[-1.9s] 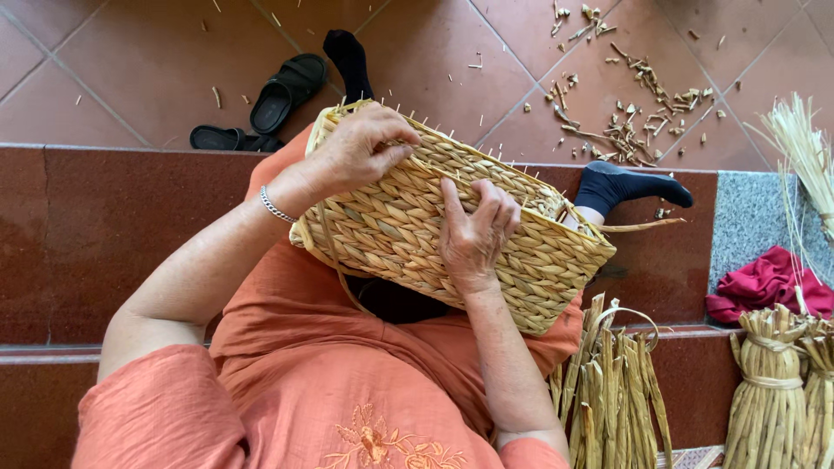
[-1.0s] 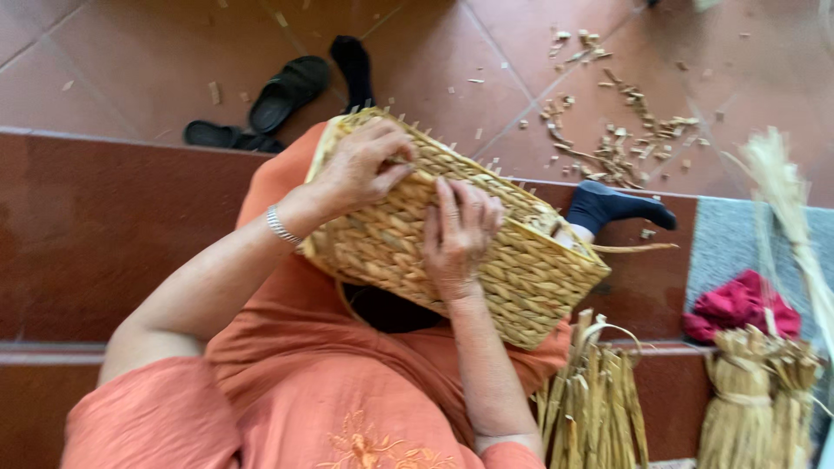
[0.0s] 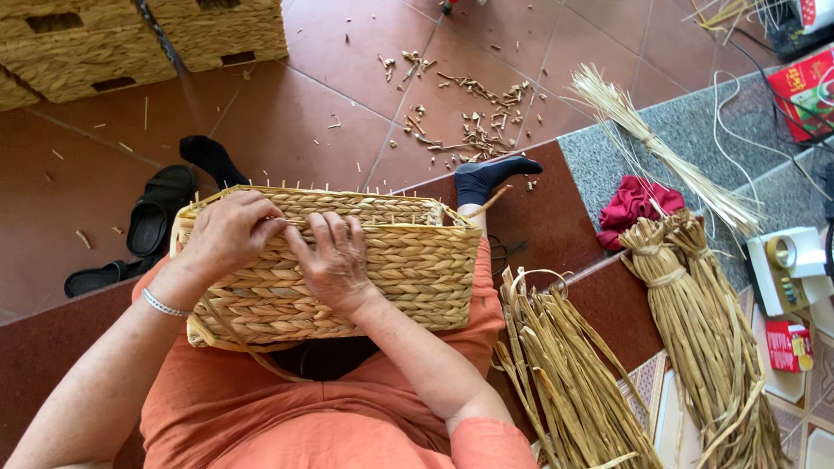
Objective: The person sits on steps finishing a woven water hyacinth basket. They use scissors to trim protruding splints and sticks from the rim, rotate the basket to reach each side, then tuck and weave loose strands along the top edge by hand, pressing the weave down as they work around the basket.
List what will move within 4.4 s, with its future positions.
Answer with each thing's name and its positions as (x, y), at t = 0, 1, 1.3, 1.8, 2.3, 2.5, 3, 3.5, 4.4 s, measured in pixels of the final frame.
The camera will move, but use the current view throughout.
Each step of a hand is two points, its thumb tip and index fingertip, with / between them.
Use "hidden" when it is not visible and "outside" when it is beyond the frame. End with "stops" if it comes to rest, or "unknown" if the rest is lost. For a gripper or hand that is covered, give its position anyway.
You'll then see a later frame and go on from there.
woven water hyacinth basket: (328, 267) (334, 252) (330, 249) (334, 250) (336, 250) (331, 253) (330, 248) stops
left hand: (281, 223)/(276, 218) (276, 202)/(275, 197) (278, 205)/(278, 198) (297, 216)/(299, 212) (282, 200)/(286, 194) (262, 175)/(264, 172) (251, 209)/(250, 195) (272, 208)/(272, 206) (230, 196)/(229, 190)
right hand: (304, 250)/(289, 224) (309, 236)/(296, 215) (309, 236)/(293, 216) (313, 239)/(304, 223) (312, 238)/(304, 220) (312, 236)/(305, 217) (273, 234)/(263, 209) (283, 233)/(260, 213) (288, 234)/(262, 209)

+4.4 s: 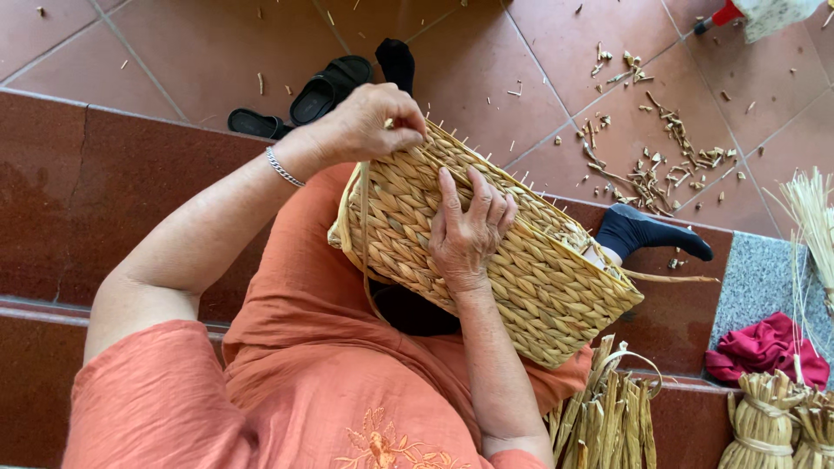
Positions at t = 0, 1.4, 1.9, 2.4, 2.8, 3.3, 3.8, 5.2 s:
woven water hyacinth basket: (480, 241) (476, 235) (475, 235) (475, 233) (477, 231) (470, 198) (482, 289) (522, 311)
left hand: (420, 141)/(422, 135) (406, 79)/(411, 79) (409, 130)/(411, 127) (382, 84)/(392, 79) (365, 157)/(375, 157) (343, 109)/(345, 88) (351, 312)/(357, 264) (389, 345)/(397, 312)
right hand: (447, 206)/(444, 172) (448, 201)/(463, 169) (449, 199)/(458, 168) (476, 181)/(510, 153) (481, 166)/(496, 193) (627, 211)/(610, 254) (621, 304)/(605, 297) (623, 453)/(644, 391)

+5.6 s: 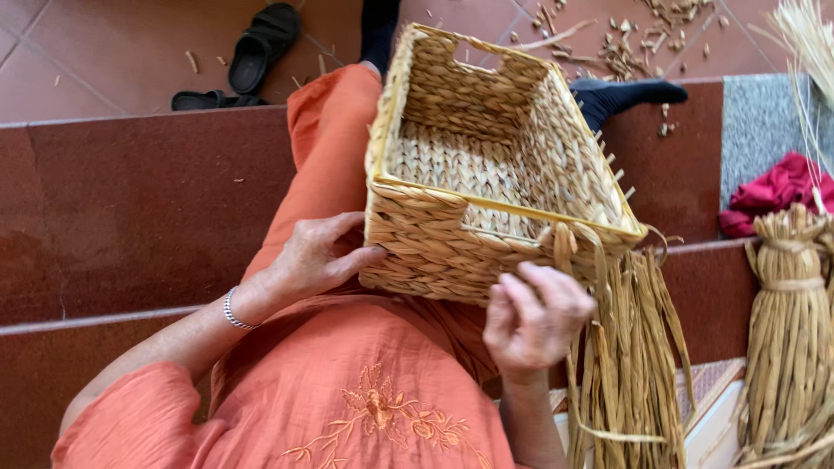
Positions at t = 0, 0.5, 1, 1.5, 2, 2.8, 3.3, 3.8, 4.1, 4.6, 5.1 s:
woven water hyacinth basket: (493, 172) (481, 160) (480, 153) (479, 149) (487, 153) (494, 195) (542, 171) (424, 141) (431, 140) stops
left hand: (379, 253)/(375, 216) (376, 209)/(363, 199) (392, 211)/(417, 172) (374, 212)/(390, 180) (423, 188)/(417, 173) (351, 150)/(359, 144) (311, 82)/(295, 55) (289, 117)/(276, 95) (307, 135)/(286, 113) (403, 138)/(414, 111) (541, 168)/(573, 151)
right hand: (501, 285)/(512, 277) (433, 217)/(446, 196) (439, 211)/(430, 195) (440, 211)/(426, 195) (448, 216)/(471, 185) (425, 214)/(441, 222) (610, 104)/(609, 152) (621, 101)/(594, 138) (619, 148)/(614, 138) (576, 174)/(586, 165) (572, 175)/(578, 164)

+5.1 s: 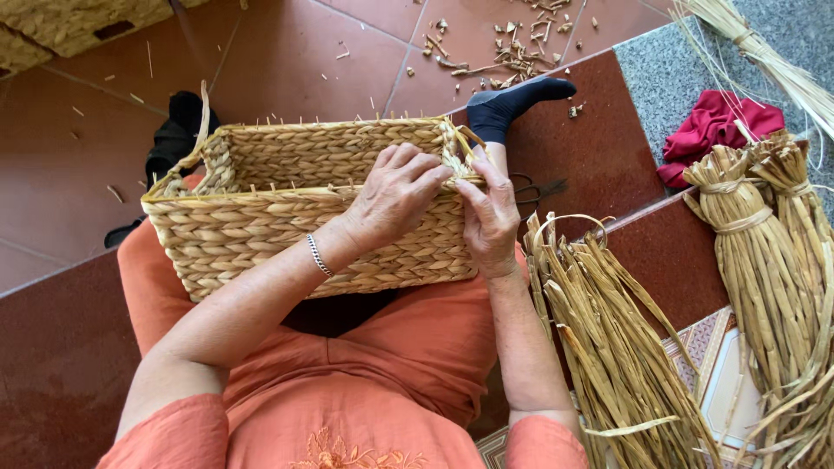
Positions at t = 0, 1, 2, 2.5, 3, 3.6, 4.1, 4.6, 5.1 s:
woven water hyacinth basket: (315, 208) (318, 206) (331, 197) (322, 204) (317, 207) (315, 211) (315, 208) (320, 206) (323, 203)
left hand: (430, 195)/(449, 172) (457, 167)/(471, 157) (469, 168)/(466, 161) (440, 152)/(455, 148) (451, 163)/(445, 162) (434, 153)/(434, 151) (411, 179)/(414, 174) (396, 194)/(411, 180) (394, 174)/(395, 164)
right hand: (463, 191)/(460, 181) (467, 180)/(484, 161) (461, 151)/(476, 132) (450, 169)/(470, 153) (458, 178)/(476, 158) (459, 182)/(479, 163) (448, 186)/(462, 168) (425, 193)/(420, 179) (424, 193)/(415, 179)

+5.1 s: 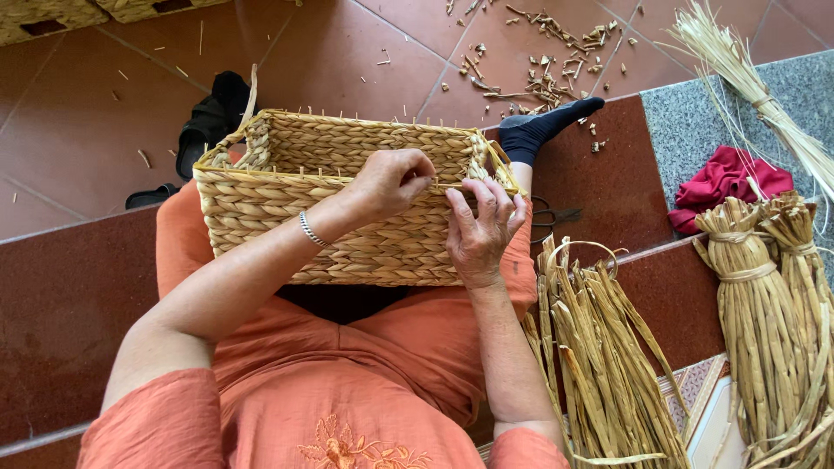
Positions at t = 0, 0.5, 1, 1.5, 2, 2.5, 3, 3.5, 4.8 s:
woven water hyacinth basket: (357, 198) (353, 200) (364, 190) (368, 182) (367, 182) (356, 192) stops
left hand: (428, 182)/(431, 173) (446, 185)/(449, 181) (466, 176)/(460, 172) (445, 145)/(444, 139) (424, 147)/(421, 141) (427, 177)/(430, 173) (423, 183)/(424, 179) (414, 181)/(419, 174) (417, 173)/(427, 173)
right hand: (454, 204)/(449, 190) (457, 197)/(460, 185) (450, 176)/(468, 160) (452, 175)/(447, 159) (454, 181)/(445, 161) (455, 202)/(446, 181) (451, 207)/(442, 188) (447, 204)/(439, 185) (431, 213)/(421, 185)

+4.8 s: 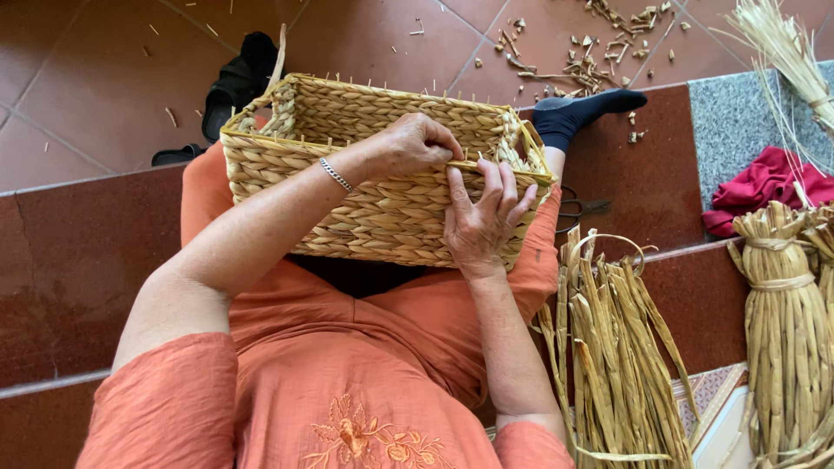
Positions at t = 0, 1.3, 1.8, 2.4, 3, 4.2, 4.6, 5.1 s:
left hand: (447, 156)/(458, 157) (429, 180)/(426, 171) (410, 174)/(426, 156) (396, 187)/(410, 156) (390, 178)/(397, 157) (379, 188)/(391, 160) stops
right hand: (458, 199)/(451, 169) (464, 206)/(449, 179) (456, 200)/(444, 174) (440, 196)/(422, 166) (438, 188)/(420, 165) (428, 189)/(406, 160) stops

